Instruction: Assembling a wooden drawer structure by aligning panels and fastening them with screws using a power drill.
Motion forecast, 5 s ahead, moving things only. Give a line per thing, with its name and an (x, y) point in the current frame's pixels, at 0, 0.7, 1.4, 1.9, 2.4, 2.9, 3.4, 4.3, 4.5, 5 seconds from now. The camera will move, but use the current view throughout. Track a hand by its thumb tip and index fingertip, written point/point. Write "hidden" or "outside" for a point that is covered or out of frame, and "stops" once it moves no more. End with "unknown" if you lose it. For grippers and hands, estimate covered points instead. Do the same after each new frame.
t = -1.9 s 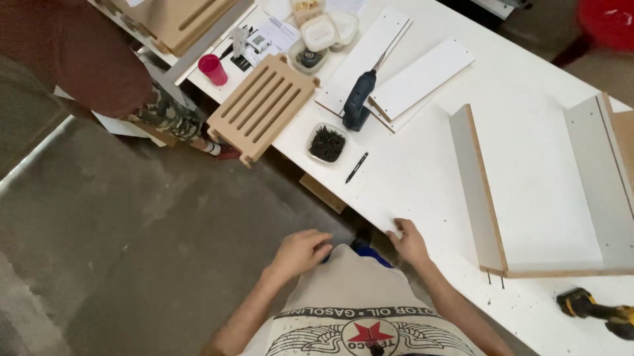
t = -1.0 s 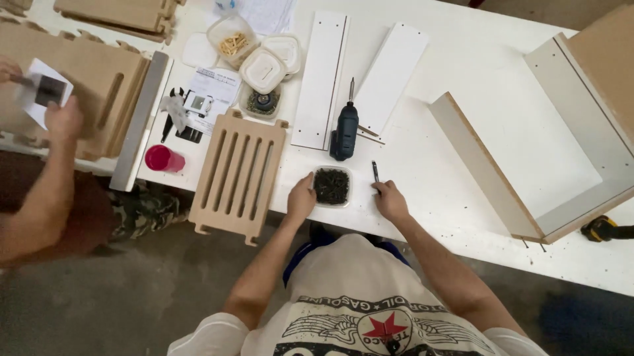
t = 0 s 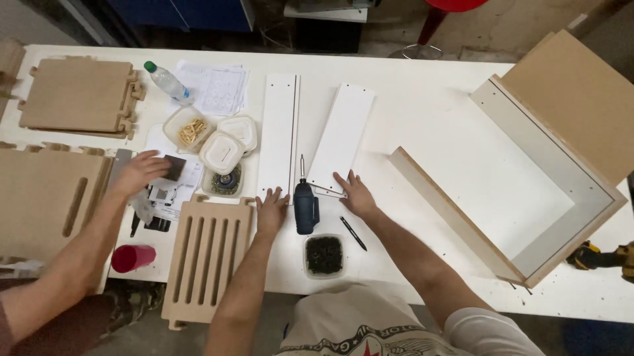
dark blue cordless drill: (305, 206) (309, 206) (305, 198) (305, 198) (305, 198) (314, 200) (339, 252) (405, 301) (360, 240) (306, 188)
short white drilled panel: (341, 138) (318, 119) stops
black pen: (354, 233) (354, 233) (352, 237) (353, 239) (353, 239) (357, 233) (351, 231) (341, 229) stops
left hand: (284, 206)/(289, 196) (324, 217)/(306, 199) (312, 253)/(303, 247) (293, 248)/(293, 240) (283, 222)/(282, 216) (331, 198)/(318, 187) (354, 247)/(339, 234) (414, 314)/(395, 286) (359, 237)/(341, 220) (293, 181)/(284, 184)
right hand: (343, 200)/(334, 173) (331, 179)/(317, 155) (358, 254)/(363, 251) (370, 309)/(374, 307) (399, 309)/(397, 315) (356, 240)/(363, 239) (372, 226)/(368, 220) (390, 327)/(409, 289) (428, 343)/(447, 308) outside

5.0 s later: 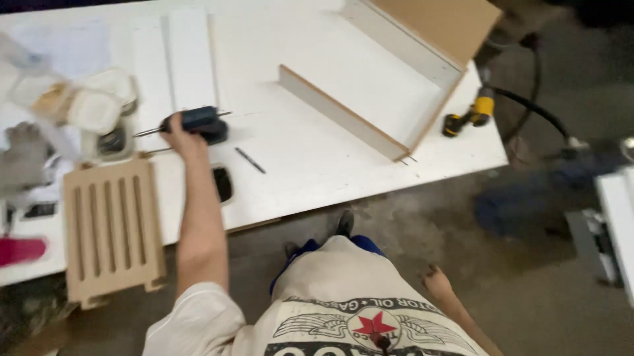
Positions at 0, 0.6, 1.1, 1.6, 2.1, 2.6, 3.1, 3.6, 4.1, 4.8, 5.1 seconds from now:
small black screw: hidden hidden hidden hidden hidden hidden hidden hidden (201, 187) (372, 200) (413, 196)
left hand: (177, 114)/(170, 120) (176, 112)/(179, 123) (330, 208)/(329, 209) (245, 210)/(246, 214) (221, 190)/(218, 189) (216, 193)/(216, 196) (217, 187)/(212, 188) (207, 190)/(202, 192) (203, 190)/(199, 187) (369, 202)/(366, 198) (413, 195)/(410, 195)
right hand: (422, 282)/(416, 273) (461, 137)/(478, 131) (460, 122)/(470, 118) (439, 187)/(440, 189) (397, 223)/(399, 230) (383, 219)/(386, 226) (380, 220)/(382, 224) (397, 221)/(398, 225) (403, 220)/(402, 222) (377, 208)/(372, 199) (418, 199)/(417, 199)

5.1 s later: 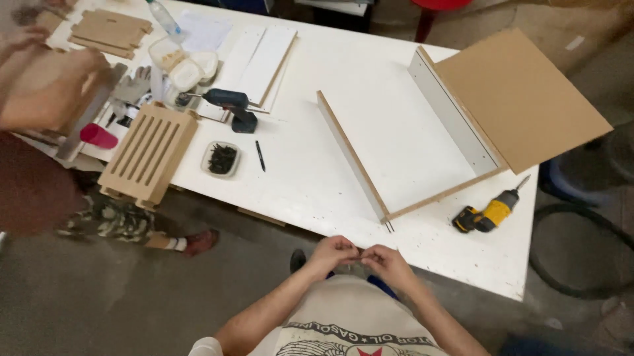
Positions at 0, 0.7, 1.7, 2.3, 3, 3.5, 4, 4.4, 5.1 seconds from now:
left hand: (358, 252)/(356, 250) (349, 267)/(346, 257) (369, 206)/(392, 192) (378, 216)/(407, 218) (376, 215)/(405, 217) (378, 214)/(413, 216) (380, 217)/(413, 217) (379, 216)/(418, 215) (380, 221)/(381, 210)
right hand: (363, 260)/(363, 260) (352, 264)/(351, 253) (384, 239)/(408, 228) (378, 222)/(409, 212) (377, 221)/(406, 209) (377, 223)/(404, 213) (377, 219)/(394, 217) (378, 220)/(404, 213) (380, 221)/(406, 209)

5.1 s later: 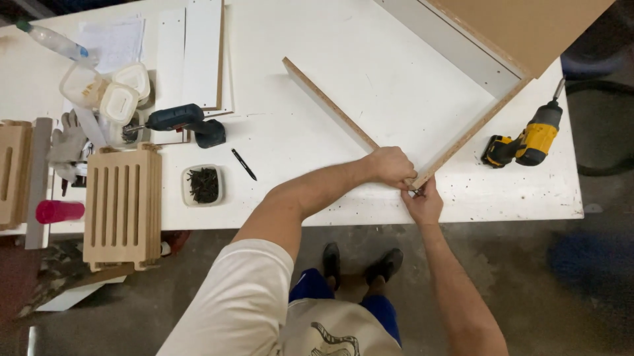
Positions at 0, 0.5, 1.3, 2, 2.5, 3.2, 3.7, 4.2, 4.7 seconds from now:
left hand: (405, 190)/(401, 178) (407, 188)/(401, 176) (402, 186)/(399, 177) (401, 183)/(444, 170) (407, 183)/(443, 172) (409, 183)/(444, 173) (412, 180)/(440, 170) (404, 175)/(440, 169) (411, 178)/(442, 169)
right hand: (404, 189)/(429, 167) (405, 188)/(425, 170) (404, 187)/(430, 166) (401, 187)/(419, 178) stops

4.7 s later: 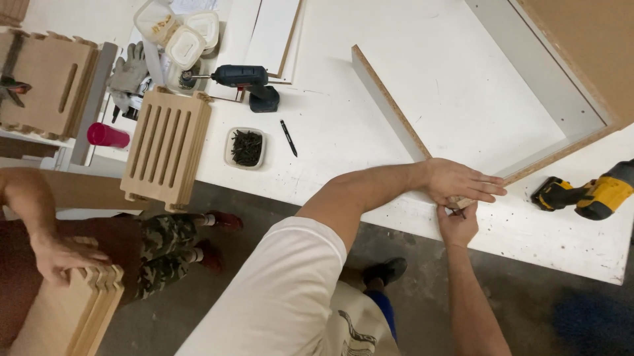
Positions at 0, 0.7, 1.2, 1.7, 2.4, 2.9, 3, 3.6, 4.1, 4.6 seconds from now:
left hand: (457, 201)/(495, 201) (459, 203)/(494, 202) (458, 204)/(501, 200) (301, 168)/(304, 168) (274, 171)/(282, 168) (295, 178)/(302, 176) (304, 179)/(312, 177) (284, 195)/(294, 196) (279, 195)/(289, 196) (270, 199)/(280, 200)
right hand: (440, 203)/(461, 202) (440, 204)/(461, 201) (444, 204)/(467, 200) (591, 223)/(601, 220) (508, 170)/(509, 175) (431, 202)/(442, 215) (513, 203)/(524, 205) (492, 214)/(499, 213) (414, 242)/(434, 177) (526, 247)/(545, 264)

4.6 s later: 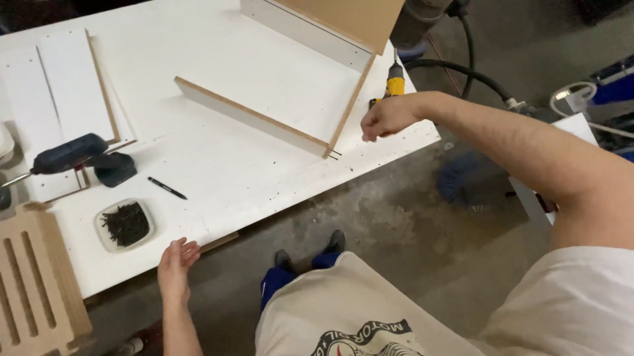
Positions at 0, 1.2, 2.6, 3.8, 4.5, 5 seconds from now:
yellow and black impact driver: (394, 86) (394, 86) (394, 86) (394, 86) (394, 86) (402, 127)
left hand: (174, 242)/(186, 239) (178, 231)/(177, 226) (323, 158)/(341, 140) (315, 158)/(334, 141) (315, 160)/(338, 135) (319, 156)/(340, 135)
right hand: (364, 139)/(379, 141) (284, 114)/(289, 114) (319, 164)/(331, 143) (314, 160)/(326, 153) (361, 123)/(395, 106) (379, 143)/(379, 146)

